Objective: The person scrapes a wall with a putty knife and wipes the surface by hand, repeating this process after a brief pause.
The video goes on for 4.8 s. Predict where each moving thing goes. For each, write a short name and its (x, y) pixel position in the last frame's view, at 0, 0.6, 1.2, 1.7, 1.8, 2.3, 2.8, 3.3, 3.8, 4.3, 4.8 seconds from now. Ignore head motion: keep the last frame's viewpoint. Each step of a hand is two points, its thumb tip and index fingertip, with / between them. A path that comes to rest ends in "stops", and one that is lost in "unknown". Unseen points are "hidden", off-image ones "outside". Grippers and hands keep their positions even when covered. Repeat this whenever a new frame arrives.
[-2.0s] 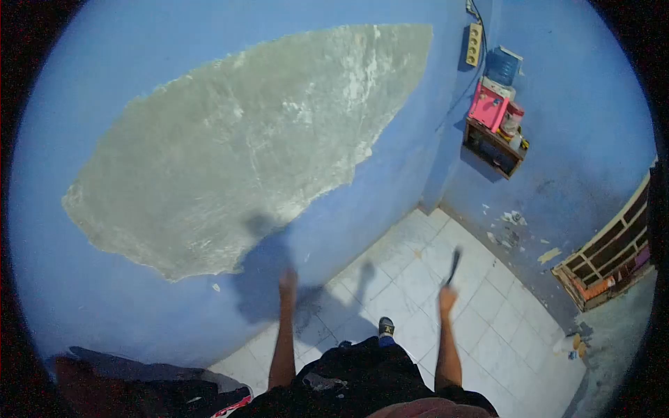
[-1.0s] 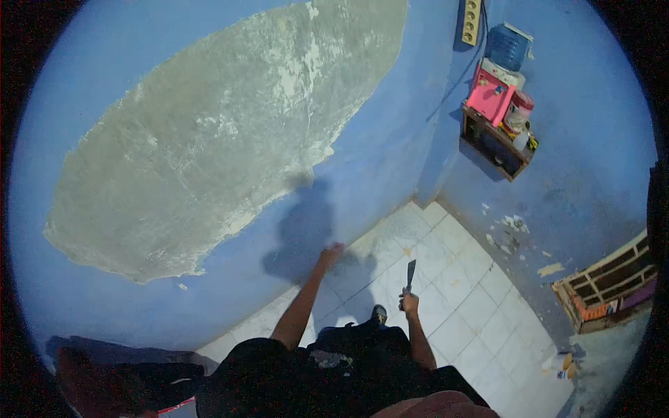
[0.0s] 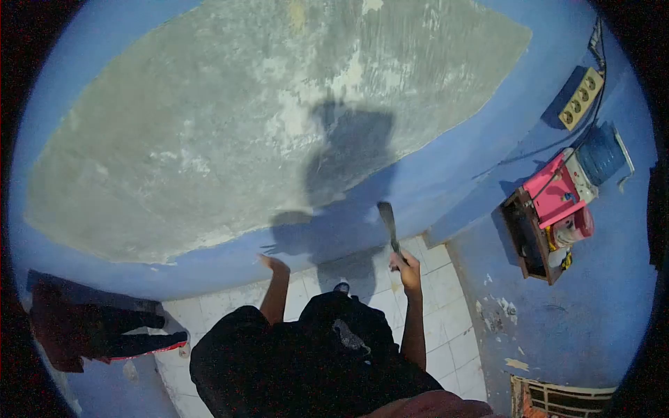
metal putty knife with dark handle: (392, 233) (390, 136) (386, 142) (378, 138) (379, 122) (380, 139) (396, 151) (408, 369) (432, 287) (439, 336) (434, 315)
left hand: (276, 245)/(266, 247) (233, 220)/(234, 211) (206, 196)/(182, 208) (201, 196)/(178, 207) (205, 205)/(181, 215) (205, 204)/(181, 214) (209, 207)/(184, 212) (196, 179)/(169, 192) (360, 119)/(299, 101) (392, 232)/(384, 210) (326, 364)/(324, 364)
right hand: (394, 255)/(391, 257) (404, 164)/(399, 153) (383, 175)/(393, 156) (375, 168)/(384, 151) (374, 155)/(385, 137) (378, 170)/(392, 150) (387, 174)/(386, 172) (390, 371)/(393, 373) (433, 295)/(427, 301) (436, 340)/(434, 345) (431, 323)/(431, 326)

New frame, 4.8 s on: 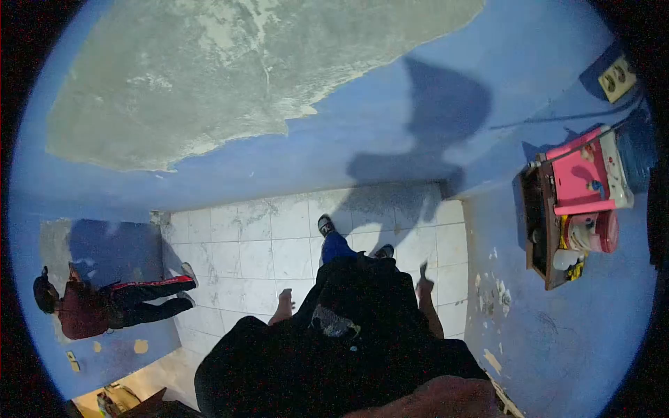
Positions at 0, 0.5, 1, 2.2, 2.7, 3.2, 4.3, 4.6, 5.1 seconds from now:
metal putty knife with dark handle: (423, 272) (382, 107) (339, 127) (315, 121) (312, 122) (307, 130) (312, 125) (310, 123) (340, 106)
left hand: (290, 286)/(290, 286) (268, 217)/(270, 219) (147, 129)/(132, 136) (164, 120)/(147, 120) unknown
right hand: (417, 278)/(417, 282) (377, 124)/(388, 117) (343, 142)/(352, 139) (304, 139)/(315, 135) (297, 141)/(312, 134) (300, 147)/(313, 139) (300, 141)/(311, 137) (299, 140)/(310, 135) (326, 122)/(339, 118)

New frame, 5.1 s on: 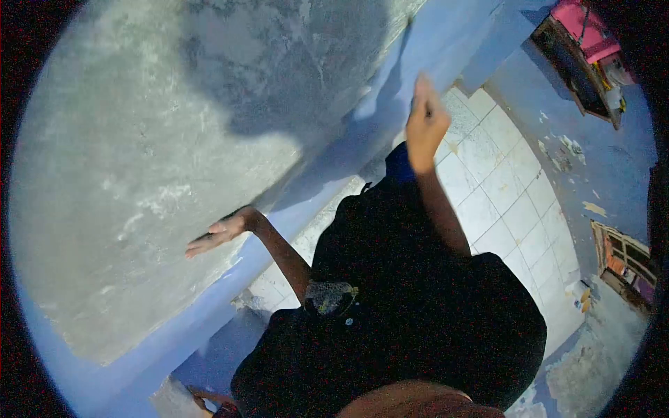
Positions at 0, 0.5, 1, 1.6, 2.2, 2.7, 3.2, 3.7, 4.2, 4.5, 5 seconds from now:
metal putty knife with dark handle: (417, 65) (391, 100) (387, 100) (399, 90) (400, 73) (416, 63) (424, 49) (428, 47) (428, 54) (436, 40) (431, 43)
right hand: (417, 90)/(422, 79) (398, 129)/(400, 114) (396, 126)/(397, 112) (407, 117)/(408, 102) (406, 96)/(411, 83) (420, 95)/(418, 81) (426, 81)/(425, 70) (429, 75)/(429, 64) (436, 80)/(433, 68) (434, 66)/(434, 56) (433, 69)/(433, 58)

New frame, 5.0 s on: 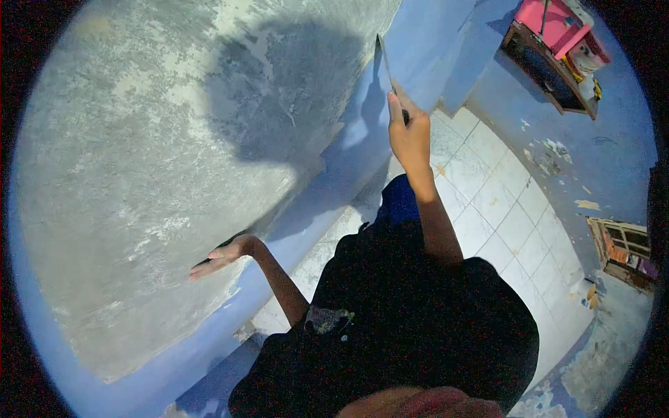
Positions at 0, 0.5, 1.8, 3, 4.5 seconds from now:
metal putty knife with dark handle: (389, 75) (394, 77) (394, 70) (394, 71) (489, 198)
right hand: (392, 99)/(394, 89) (398, 101)/(398, 88) (399, 91)/(401, 78) (400, 87)/(403, 75) (486, 205)/(490, 209)

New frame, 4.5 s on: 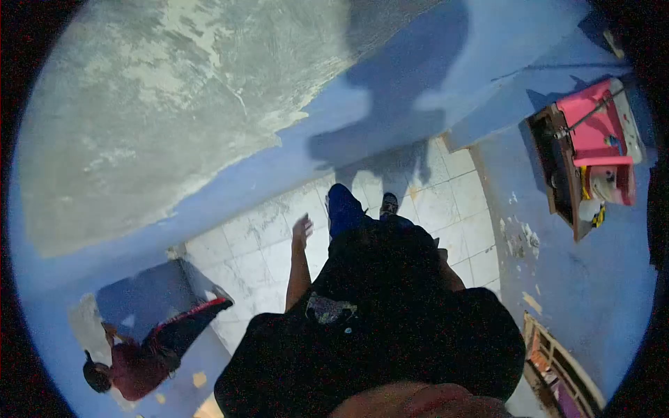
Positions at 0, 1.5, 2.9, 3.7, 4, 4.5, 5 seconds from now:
metal putty knife with dark handle: (436, 243) (375, 253) (274, 169) (280, 144) stops
left hand: (303, 217)/(307, 214) (233, 203)/(237, 201) (263, 164)/(283, 178) (284, 122)/(282, 131) (279, 122)/(277, 136) (282, 120)/(278, 134) (285, 116)/(281, 133)
right hand: (430, 248)/(431, 254) (370, 257)/(367, 261) (269, 190)/(272, 187) (270, 171)/(279, 161) (271, 169)/(280, 158) stops

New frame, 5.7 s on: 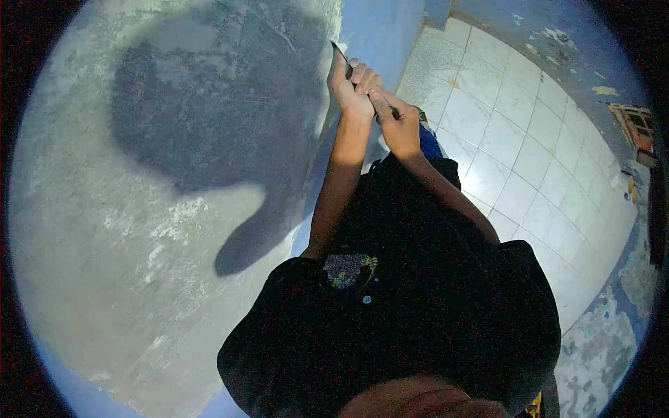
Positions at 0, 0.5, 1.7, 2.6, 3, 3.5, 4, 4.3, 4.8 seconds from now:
metal putty knife with dark handle: (356, 76) (355, 76) (357, 79) (358, 73) (357, 70) (363, 59) (355, 73) (356, 73) (363, 70)
left hand: (331, 53)/(351, 67) (332, 54)/(350, 63) (334, 58)/(351, 67) (332, 51)/(352, 63) (332, 43)/(347, 62) (336, 32)/(356, 51) (331, 43)/(350, 60) (331, 42)/(349, 61) (337, 45)/(356, 60)
right hand: (376, 97)/(374, 89) (374, 97)/(373, 89) (376, 100)/(374, 102) (376, 92)/(373, 99) (375, 89)/(372, 93) (377, 80)/(374, 90) (373, 89)/(370, 91) (376, 88)/(370, 96) (383, 87)/(375, 90)

